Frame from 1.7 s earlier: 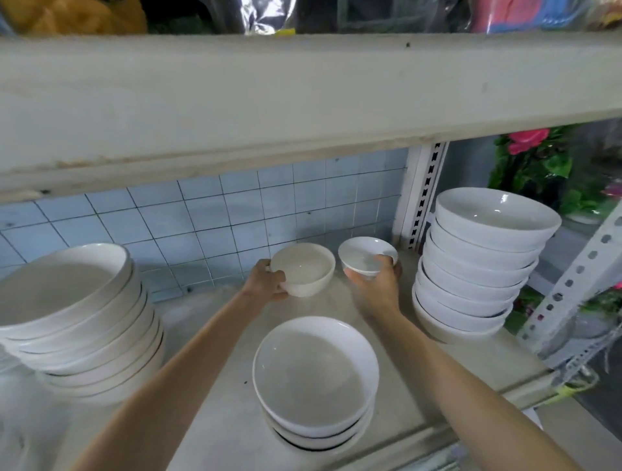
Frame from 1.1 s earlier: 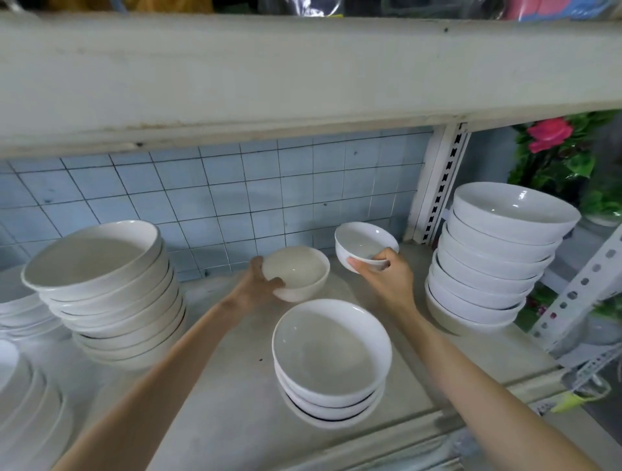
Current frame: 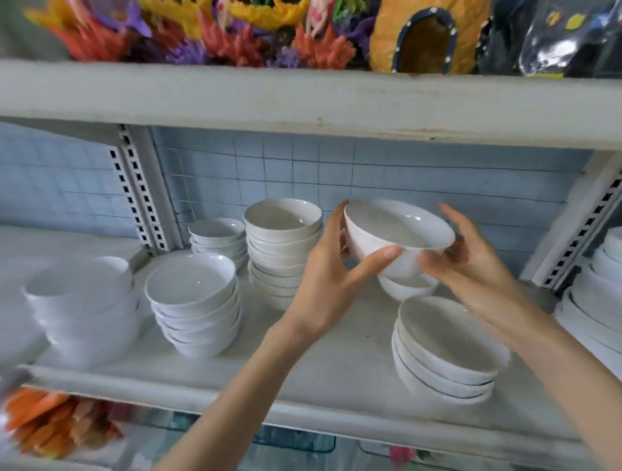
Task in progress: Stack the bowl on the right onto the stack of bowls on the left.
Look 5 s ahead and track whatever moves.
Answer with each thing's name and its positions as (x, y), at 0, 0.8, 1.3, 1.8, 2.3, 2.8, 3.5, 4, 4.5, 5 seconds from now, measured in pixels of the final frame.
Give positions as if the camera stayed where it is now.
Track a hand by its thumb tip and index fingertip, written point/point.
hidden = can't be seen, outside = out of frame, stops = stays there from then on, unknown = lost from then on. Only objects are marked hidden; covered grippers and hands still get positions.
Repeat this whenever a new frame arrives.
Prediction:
white bowl: (397, 236) (194, 254) (193, 269) (197, 271) (189, 269) stops
cream bowl: (408, 285) (408, 285) (408, 285) (408, 285) (408, 285) (408, 285) (408, 285) (408, 274) (426, 242) (446, 248)
left hand: (395, 246)/(371, 205) (164, 268)/(150, 231) (163, 279)/(161, 256) (166, 286)/(162, 259) (171, 313)/(131, 267) (305, 320)/(289, 282) (399, 296)/(383, 255) (407, 294)/(388, 264) (419, 260)/(388, 220) (447, 249)/(414, 226)
right hand: (435, 262)/(433, 198) (184, 279)/(205, 237) (177, 289)/(206, 251) (187, 295)/(212, 253) (240, 321)/(268, 277) (395, 304)/(410, 271) (428, 293)/(440, 257) (417, 297)/(421, 279) (438, 264)/(453, 229) (466, 260)/(475, 232)

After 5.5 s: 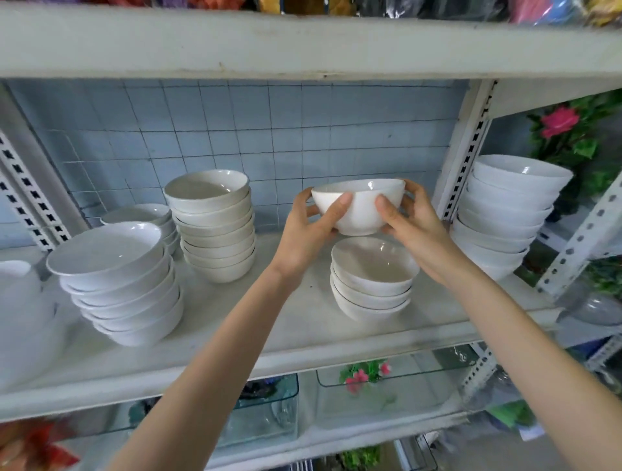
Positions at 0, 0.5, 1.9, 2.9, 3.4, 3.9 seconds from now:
cream bowl: (359, 205) (302, 207) (379, 238) (377, 256) stops
short stack of cream bowls: (373, 280) (373, 280) (373, 280) (373, 280) (373, 280) (372, 297)
left hand: (353, 197)/(326, 192) (294, 206)/(279, 193) (343, 240)/(355, 223) (338, 266)/(342, 246) (334, 273)/(325, 253) (358, 265)/(359, 245)
right hand: (378, 200)/(387, 181) (320, 212)/(313, 190) (383, 258)/(406, 221) (388, 276)/(399, 245) (431, 271)/(426, 249) (401, 268)/(409, 240)

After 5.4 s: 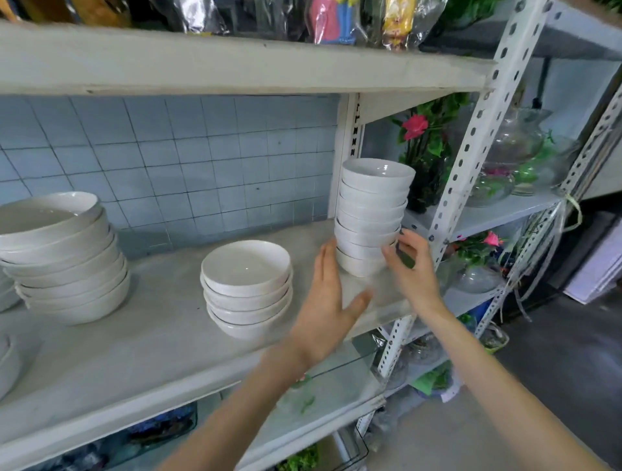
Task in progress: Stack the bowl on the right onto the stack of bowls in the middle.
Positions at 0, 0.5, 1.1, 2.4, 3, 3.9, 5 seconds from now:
tall stack of white bowls: (371, 209) (374, 206) (375, 206) (339, 174) (269, 190) (255, 208) (263, 199)
cream bowl: (362, 267) (362, 267) (362, 267) (362, 267) (362, 267) (362, 267) (362, 251)
left hand: (372, 287)/(335, 232) (386, 257)/(342, 214) (366, 254)/(342, 205) (332, 226)/(306, 170) (261, 246)/(243, 190) (254, 256)/(232, 207) (376, 266)/(333, 224)
right hand: (381, 247)/(395, 231) (373, 254)/(385, 209) (379, 254)/(385, 211) (343, 219)/(351, 175) (267, 239)/(288, 193) (258, 253)/(275, 212) (373, 258)/(383, 222)

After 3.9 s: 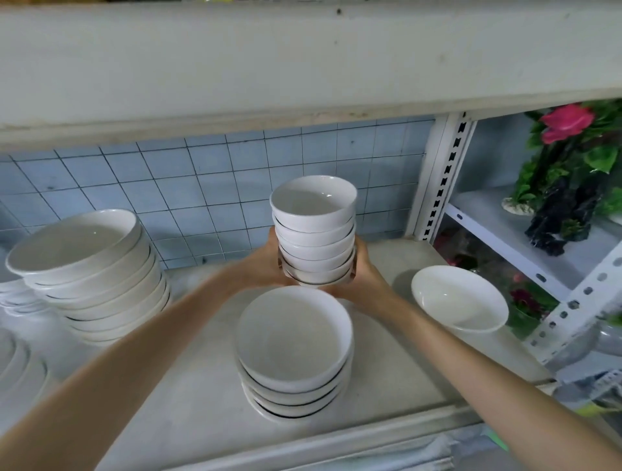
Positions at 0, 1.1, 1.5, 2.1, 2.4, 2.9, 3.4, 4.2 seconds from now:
cream bowl: (294, 337) (294, 337) (294, 337) (294, 337) (294, 337) (294, 337) (300, 362) (298, 349)
short stack of cream bowls: (294, 394) (294, 394) (294, 394) (294, 394) (294, 394) (294, 394) (302, 392) (301, 377)
cream bowl: (459, 300) (458, 302) (453, 302) (424, 279) (315, 289) (295, 316) (295, 310) (291, 301)
left hand: (308, 291)/(289, 223) (480, 346)/(418, 269) (459, 346)/(421, 291) (465, 329)/(388, 268) (334, 352)/(264, 286) (299, 379)/(244, 316) (316, 440)/(250, 325) (297, 432)/(252, 328)
right hand: (313, 290)/(338, 235) (474, 328)/(492, 266) (493, 348)/(480, 281) (481, 326)/(447, 248) (339, 346)/(347, 269) (313, 371)/(318, 295) (329, 450)/(337, 310) (321, 428)/(329, 303)

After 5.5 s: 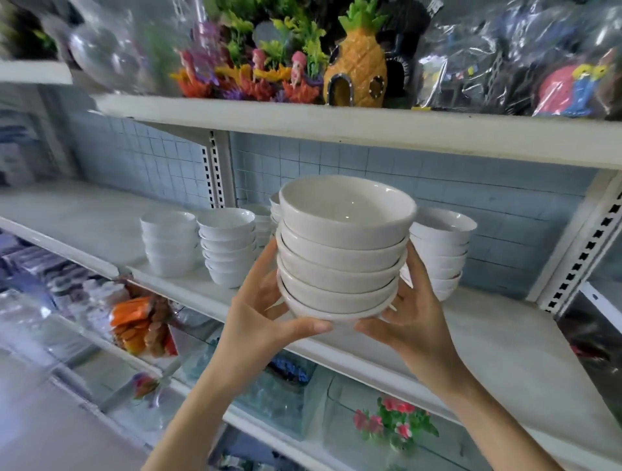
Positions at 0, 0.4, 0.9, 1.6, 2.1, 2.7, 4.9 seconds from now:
cream bowl: (342, 257) (208, 222) (85, 188) (44, 168) outside outside (39, 168)
short stack of cream bowls: (339, 295) (196, 261) (70, 225) (34, 188) outside outside (29, 173)
cream bowl: (347, 212) (249, 183) (148, 160) (92, 153) (43, 150) outside (67, 163)
left hand: (337, 341)/(287, 234) (178, 300)/(156, 203) (41, 252)/(51, 182) (7, 200)/(24, 158) outside outside (23, 177)/(31, 154)
right hand: (357, 328)/(392, 231) (200, 285)/(275, 204) (59, 235)/(148, 175) (25, 196)/(81, 154) outside/(16, 150) outside (19, 175)/(46, 156)

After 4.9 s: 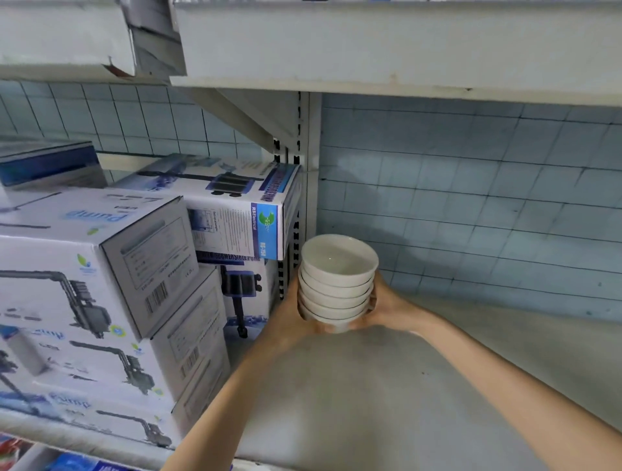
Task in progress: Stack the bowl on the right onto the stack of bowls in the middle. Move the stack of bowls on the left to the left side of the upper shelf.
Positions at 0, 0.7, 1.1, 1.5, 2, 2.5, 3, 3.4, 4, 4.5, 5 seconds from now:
cream bowl: (336, 290) (332, 273) (332, 266) (332, 266) (332, 266) hidden hidden hidden hidden hidden hidden
short stack of cream bowls: (334, 312) (330, 293) (327, 290) (327, 290) (327, 290) hidden hidden hidden hidden hidden hidden
cream bowl: (339, 260) (336, 247) (337, 243) (337, 243) (337, 243) hidden hidden hidden hidden hidden hidden
left hand: (333, 326)/(310, 262) (337, 300)/(305, 254) (322, 293)/(301, 253) (373, 310)/(359, 278) outside/(570, 371) outside outside outside outside outside outside
right hand: (344, 331)/(347, 261) (341, 311)/(353, 255) (387, 298)/(401, 266) outside unknown

